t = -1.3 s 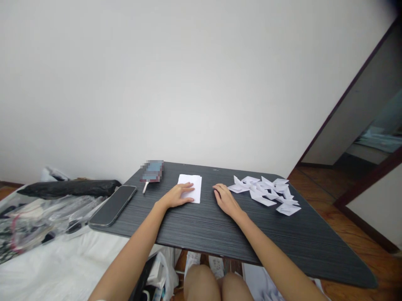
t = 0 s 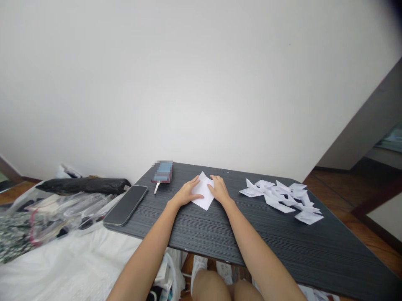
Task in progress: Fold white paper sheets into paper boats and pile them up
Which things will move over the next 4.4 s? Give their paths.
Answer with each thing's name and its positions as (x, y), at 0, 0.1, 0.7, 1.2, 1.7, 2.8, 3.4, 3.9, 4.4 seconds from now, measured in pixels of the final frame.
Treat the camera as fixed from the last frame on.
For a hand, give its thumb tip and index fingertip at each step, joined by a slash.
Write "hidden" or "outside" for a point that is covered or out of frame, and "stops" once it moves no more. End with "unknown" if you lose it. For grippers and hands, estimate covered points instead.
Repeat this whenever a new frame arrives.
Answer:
stack of white paper sheets: (203, 191) (204, 192) (202, 194) (202, 194) (202, 196) (185, 182) stops
single white paper sheet: hidden hidden hidden hidden (203, 180) (213, 177) (240, 171) (231, 184) (238, 178)
left hand: (202, 198)/(202, 180) (202, 195)/(204, 181) (197, 188)/(205, 181) (200, 189)/(205, 181) (190, 180)/(193, 178) (203, 182)/(202, 188) (226, 173)/(221, 165) (224, 184)/(226, 178) (229, 182)/(230, 190)
right hand: (210, 184)/(209, 176) (209, 182)/(209, 177) (206, 178)/(203, 181) (206, 181)/(204, 182) (214, 174)/(208, 175) (218, 176)/(216, 174) (248, 178)/(241, 174) (244, 190)/(237, 183) unknown

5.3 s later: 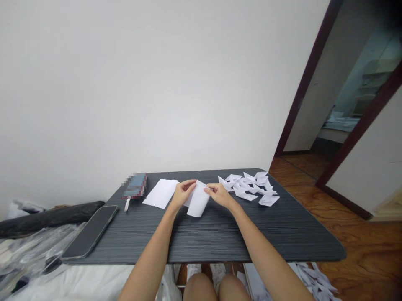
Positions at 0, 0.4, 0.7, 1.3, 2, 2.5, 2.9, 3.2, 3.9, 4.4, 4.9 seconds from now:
single white paper sheet: (198, 198) (199, 196) (199, 197) (200, 198) (200, 198) (199, 196) (200, 195) (198, 195) (192, 189) (201, 188) (203, 191)
left hand: (195, 185)/(196, 181) (195, 185)/(198, 181) (196, 185)/(198, 182) (196, 185)/(199, 183) (196, 184)/(198, 184) (194, 183)/(195, 182) (193, 183)/(195, 182) (191, 182)/(193, 182) (181, 179)/(183, 179) (195, 186)/(196, 187) (193, 187)/(195, 187)
right hand: (205, 189)/(206, 196) (206, 185)/(205, 190) (205, 187)/(206, 192) (204, 188)/(205, 192) (204, 187)/(205, 189) (204, 186)/(203, 188) (205, 184)/(203, 189) (202, 193)/(201, 196) (203, 196)/(201, 201) (207, 187)/(206, 190) (212, 187)/(209, 186)

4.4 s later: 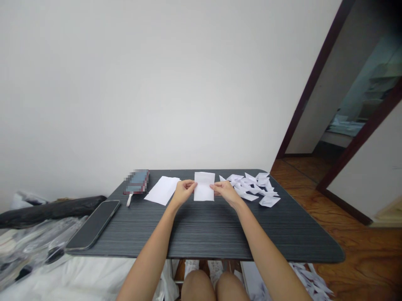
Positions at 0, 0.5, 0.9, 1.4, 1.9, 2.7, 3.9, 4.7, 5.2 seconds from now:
single white paper sheet: (204, 186) (206, 189) (205, 183) (205, 189) (206, 192) (205, 194) (190, 182) (210, 184) (207, 185)
left hand: (198, 184)/(199, 185) (196, 185)/(198, 185) (199, 183)/(199, 181) (202, 184)/(205, 184) (205, 187)/(206, 186) (201, 185)/(203, 186) (186, 175)/(189, 179) (206, 194)/(209, 185) (203, 185)/(203, 187)
right hand: (210, 185)/(209, 189) (214, 186)/(212, 185) (217, 184)/(213, 177) (212, 186)/(209, 186) (210, 187)/(207, 188) (210, 184)/(208, 184) (207, 187)/(207, 191) (215, 181)/(215, 187) (210, 187)/(210, 176)

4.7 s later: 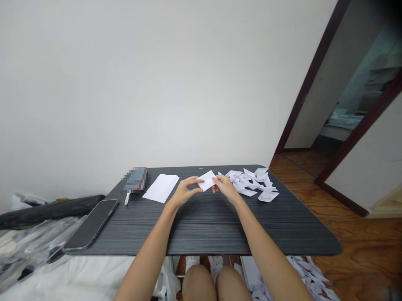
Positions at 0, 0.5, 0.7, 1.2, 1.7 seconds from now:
left hand: (203, 191)/(206, 182) (200, 182)/(200, 184) stops
right hand: (212, 178)/(212, 184) (206, 183)/(206, 172) (206, 182)/(206, 182) (208, 180)/(208, 180) (210, 178)/(213, 182)

